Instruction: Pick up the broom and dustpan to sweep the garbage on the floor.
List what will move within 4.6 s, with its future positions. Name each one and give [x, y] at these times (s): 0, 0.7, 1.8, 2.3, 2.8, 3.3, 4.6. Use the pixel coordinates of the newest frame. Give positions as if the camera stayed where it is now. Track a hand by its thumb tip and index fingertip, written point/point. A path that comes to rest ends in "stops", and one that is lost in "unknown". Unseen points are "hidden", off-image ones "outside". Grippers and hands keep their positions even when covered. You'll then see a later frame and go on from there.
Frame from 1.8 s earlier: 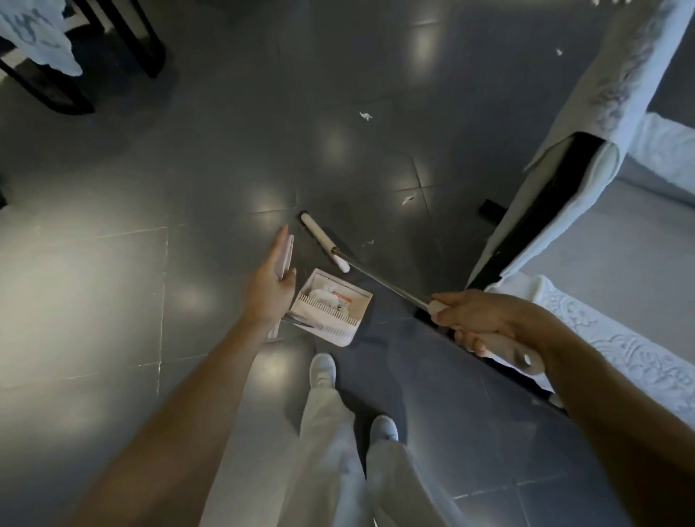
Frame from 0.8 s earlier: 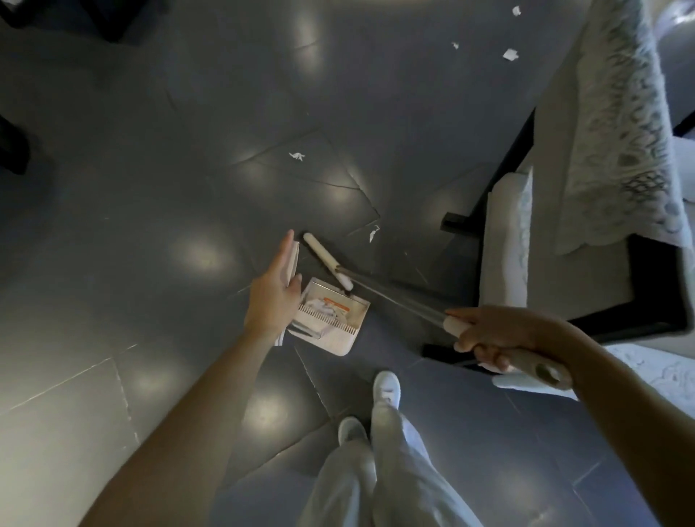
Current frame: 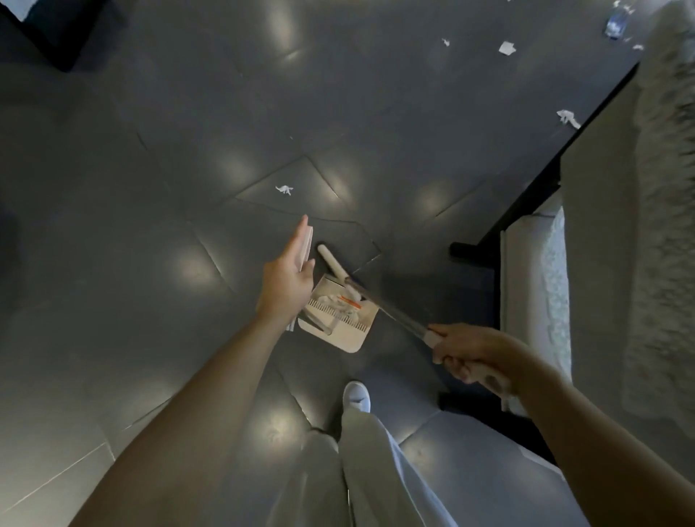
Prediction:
broom with metal handle: [393, 313] [283, 149] [244, 24] [232, 29] [228, 26] [208, 50] outside
beige long-handled dustpan: [338, 315] [220, 172] [188, 49] [201, 12] [176, 1] [191, 17] outside
left hand: [310, 261]/[301, 214] [187, 134]/[178, 90] [158, 1]/outside outside outside outside outside
right hand: [435, 361]/[423, 345] [312, 183]/[313, 167] [264, 48]/[260, 47] [248, 41]/[251, 52] [211, 45]/[235, 51] [187, 65]/[195, 71] outside

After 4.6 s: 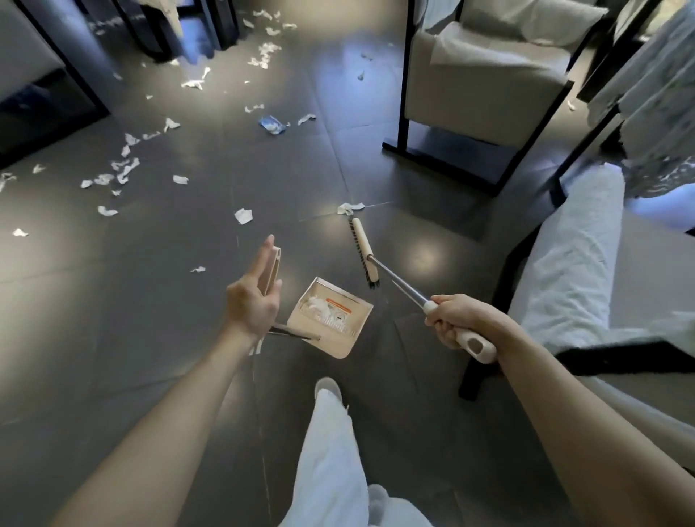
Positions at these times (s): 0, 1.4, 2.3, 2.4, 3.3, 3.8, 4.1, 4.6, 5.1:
broom with metal handle: [402, 284] [370, 127] [300, 107] [281, 111] [138, 159] [104, 168] [100, 114] [115, 65] [112, 48]
beige long-handled dustpan: [329, 318] [323, 117] [271, 132] [253, 135] [66, 209] [51, 178] [58, 131] [68, 79] [66, 48]
square white paper scrap: [243, 216] [243, 216] [243, 216] [243, 216] [243, 216] [158, 176] [50, 125] [64, 74] hidden
left hand: [276, 281]/[262, 234] [293, 99]/[291, 68] [227, 129]/[211, 95] [204, 136]/[184, 102] [8, 212]/outside [8, 169]/outside [14, 129]/outside [28, 67]/[8, 41] [42, 38]/[31, 14]
right hand: [428, 324]/[419, 310] [394, 144]/[391, 148] [341, 113]/[334, 119] [318, 116]/[315, 124] [173, 158]/[174, 163] [139, 163]/[143, 166] [128, 120]/[133, 123] [138, 70]/[143, 80] [133, 52]/[133, 55]

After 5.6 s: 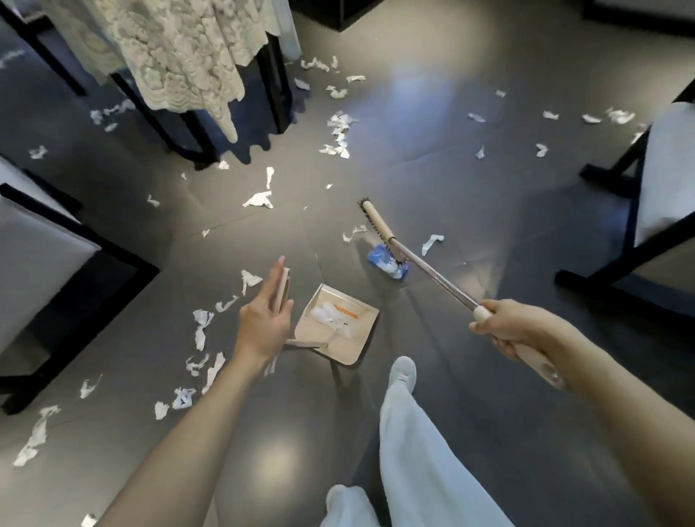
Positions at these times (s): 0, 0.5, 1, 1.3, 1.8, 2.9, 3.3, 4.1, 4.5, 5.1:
broom with metal handle: [439, 278] [480, 201] [422, 223] [391, 186] [338, 189] [551, 52] [594, 32] [571, 18] outside outside
beige long-handled dustpan: [336, 325] [392, 230] [367, 201] [320, 182] [287, 167] [477, 25] [509, 7] outside outside outside
blue plastic packet: [387, 261] [387, 261] [355, 186] [308, 172] [277, 155] [469, 14] outside outside outside outside
left hand: [287, 302]/[278, 254] [350, 191]/[345, 151] [347, 158]/[346, 118] [296, 152]/[291, 112] [272, 134]/[272, 99] outside outside outside outside outside
right hand: [474, 326]/[474, 324] [505, 230]/[510, 235] [463, 255]/[454, 250] [422, 217]/[419, 213] [360, 209]/[361, 216] [561, 72]/[568, 74] [595, 50]/[604, 52] [597, 24]/[592, 32] outside outside

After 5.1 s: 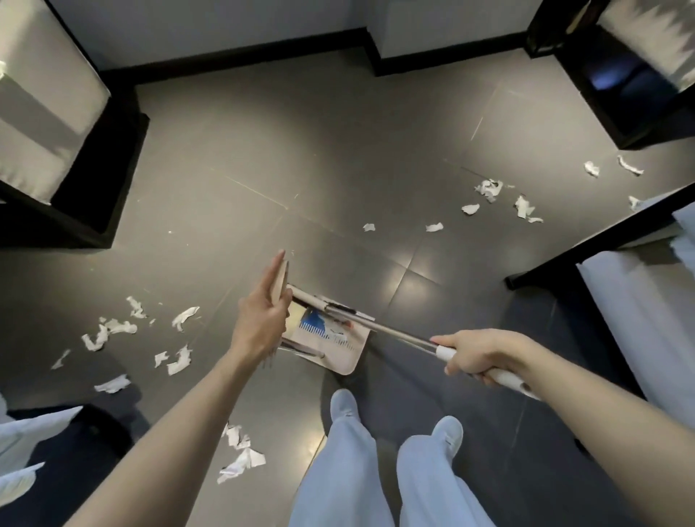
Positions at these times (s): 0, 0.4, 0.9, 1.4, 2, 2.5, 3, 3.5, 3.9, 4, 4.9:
broom with metal handle: [393, 332] [394, 279] [412, 212] [436, 161] [411, 190] [455, 163] [499, 169] [454, 134] [422, 120] [415, 133] [561, 97]
beige long-handled dustpan: [327, 336] [285, 335] [305, 276] [367, 196] [360, 160] [383, 130] [426, 133] [402, 115] [379, 107] [379, 106] [481, 70]
blue plastic packet: [312, 322] [264, 321] [285, 264] [352, 184] [348, 146] [376, 114] [421, 119] [394, 101] [369, 96] [371, 94] [478, 57]
left hand: [289, 286]/[287, 245] [248, 298]/[242, 255] [262, 244]/[255, 197] [334, 165]/[335, 121] [339, 115]/[343, 81] [370, 88]/[387, 50] [420, 87]/[434, 55] [381, 84]/[398, 43] [356, 72]/[364, 34] [361, 70]/[371, 32] [474, 36]/[490, 9]
right hand: [449, 367]/[426, 335] [453, 314]/[437, 285] [450, 238]/[442, 222] [471, 188]/[464, 173] [449, 215]/[442, 205] [480, 198]/[484, 186] [506, 196]/[516, 193] [473, 162]/[474, 157] [451, 140]/[442, 142] [446, 154]/[437, 157] [573, 121]/[580, 120]

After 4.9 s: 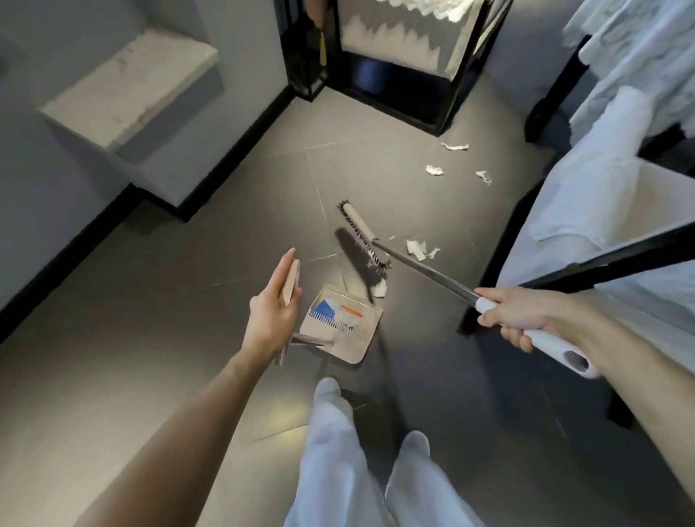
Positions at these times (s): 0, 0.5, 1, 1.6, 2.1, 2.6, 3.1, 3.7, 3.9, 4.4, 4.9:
broom with metal handle: [437, 276] [453, 225] [444, 266] [493, 196] [516, 104] [546, 74] [535, 57] [509, 53] [498, 59] [466, 85] [408, 140]
beige long-handled dustpan: [340, 325] [354, 260] [385, 239] [434, 168] [444, 85] [463, 57] [486, 26] [480, 19] [474, 18] [451, 14] [409, 80]
blue plastic packet: [324, 311] [341, 243] [372, 224] [421, 153] [435, 71] [455, 47] [477, 16] [472, 9] [469, 7] [454, 0] [419, 65]
left hand: [297, 287]/[291, 248] [336, 227]/[345, 185] [366, 186]/[373, 148] [407, 124]/[420, 75] [433, 54]/[444, 13] [452, 20]/outside [463, 5]/outside outside outside outside [435, 55]/[464, 25]
right hand: [482, 321]/[473, 288] [486, 267]/[484, 254] [485, 302]/[476, 281] [526, 230]/[519, 214] [529, 130]/[532, 130] [556, 91]/[563, 92] [550, 70]/[549, 76] [517, 71]/[516, 72] [512, 72]/[508, 82] [460, 97]/[476, 108] [374, 154]/[398, 168]

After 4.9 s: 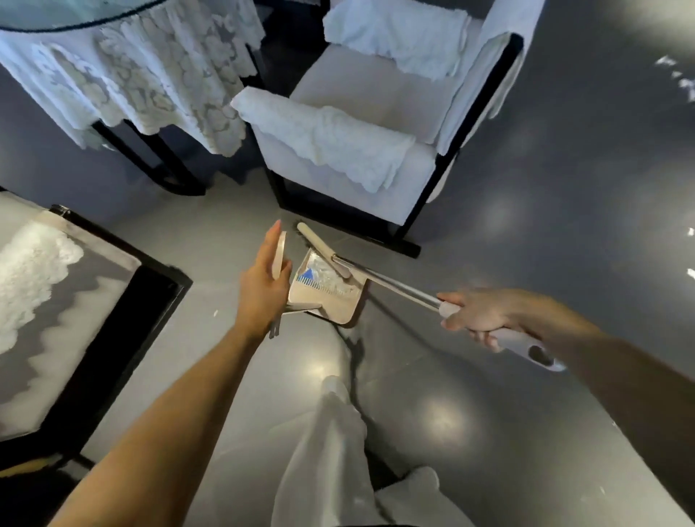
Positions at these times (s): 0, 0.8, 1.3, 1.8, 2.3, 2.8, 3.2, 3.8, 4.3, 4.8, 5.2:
broom with metal handle: [397, 287] outside outside outside outside outside outside outside outside outside outside
beige long-handled dustpan: [328, 288] outside outside outside outside outside outside outside outside outside outside
blue plastic packet: [307, 276] outside outside outside outside outside outside outside outside outside outside
left hand: [289, 258]/[279, 220] outside outside outside outside outside outside outside outside outside outside
right hand: [446, 321]/[432, 296] outside outside outside outside outside outside outside outside outside outside

